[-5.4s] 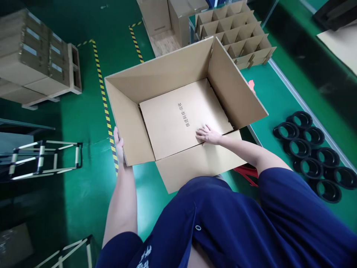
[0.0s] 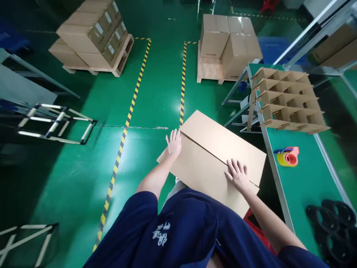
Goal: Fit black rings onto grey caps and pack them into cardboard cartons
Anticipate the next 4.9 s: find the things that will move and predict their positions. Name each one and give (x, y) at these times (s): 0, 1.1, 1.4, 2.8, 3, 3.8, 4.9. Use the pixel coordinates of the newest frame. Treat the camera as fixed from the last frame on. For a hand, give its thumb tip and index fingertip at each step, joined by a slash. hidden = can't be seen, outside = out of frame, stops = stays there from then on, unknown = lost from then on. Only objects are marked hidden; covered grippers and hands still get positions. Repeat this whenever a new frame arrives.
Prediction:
blue and orange tape dispenser: (287, 156) (287, 156) (287, 156) hidden hidden (194, 138) (204, 149)
left hand: (180, 138)/(179, 131) (200, 140)/(197, 132) (190, 143)/(181, 134) (215, 149)/(210, 139) (215, 149)/(210, 140) (203, 156)/(206, 155) (171, 125)/(169, 125)
right hand: (225, 174)/(225, 162) (215, 140)/(215, 131) (179, 127)/(177, 128) unknown

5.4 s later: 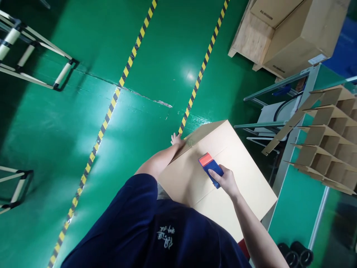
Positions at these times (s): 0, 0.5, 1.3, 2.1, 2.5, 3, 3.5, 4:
cardboard carton: (219, 177) (219, 177) (220, 182) (224, 182) (231, 186) (222, 185) stops
blue and orange tape dispenser: (211, 169) (210, 168) (251, 224) (264, 240) (250, 228) (267, 260) (277, 243) (260, 238)
left hand: (187, 138)/(183, 133) (194, 133)/(193, 131) (220, 168)/(217, 155) (245, 199)/(247, 187) (242, 229)/(237, 219) (269, 237)/(253, 230) (282, 218)/(279, 214) (273, 181)/(273, 180)
right hand: (208, 169)/(216, 174) (209, 169)/(215, 174) (253, 232)/(250, 227) (262, 242)/(260, 238) (242, 223)/(241, 221) (271, 267)/(258, 256) (278, 251)/(265, 248) (264, 240)/(251, 240)

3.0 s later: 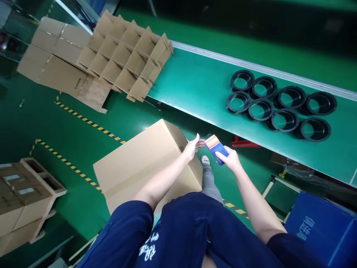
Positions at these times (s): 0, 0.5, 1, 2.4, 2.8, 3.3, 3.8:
blue and orange tape dispenser: (216, 149) (178, 149) (179, 160) (218, 216) (188, 244) (108, 232) (100, 239)
left hand: (201, 136)/(206, 143) (173, 127)/(171, 128) (164, 113)/(163, 113) (187, 199)/(190, 184) (176, 230)/(182, 220) (103, 187)/(100, 190) (101, 154)/(98, 157)
right hand: (214, 153)/(217, 154) (175, 156)/(185, 160) (175, 161)/(184, 167) (216, 219)/(218, 219) (183, 254)/(191, 245) (101, 244)/(117, 236) (94, 245)/(107, 242)

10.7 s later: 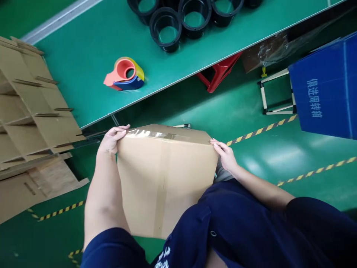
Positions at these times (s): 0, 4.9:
cardboard carton: (165, 179) (154, 211)
left hand: (127, 131)/(122, 132) (88, 192)/(94, 194)

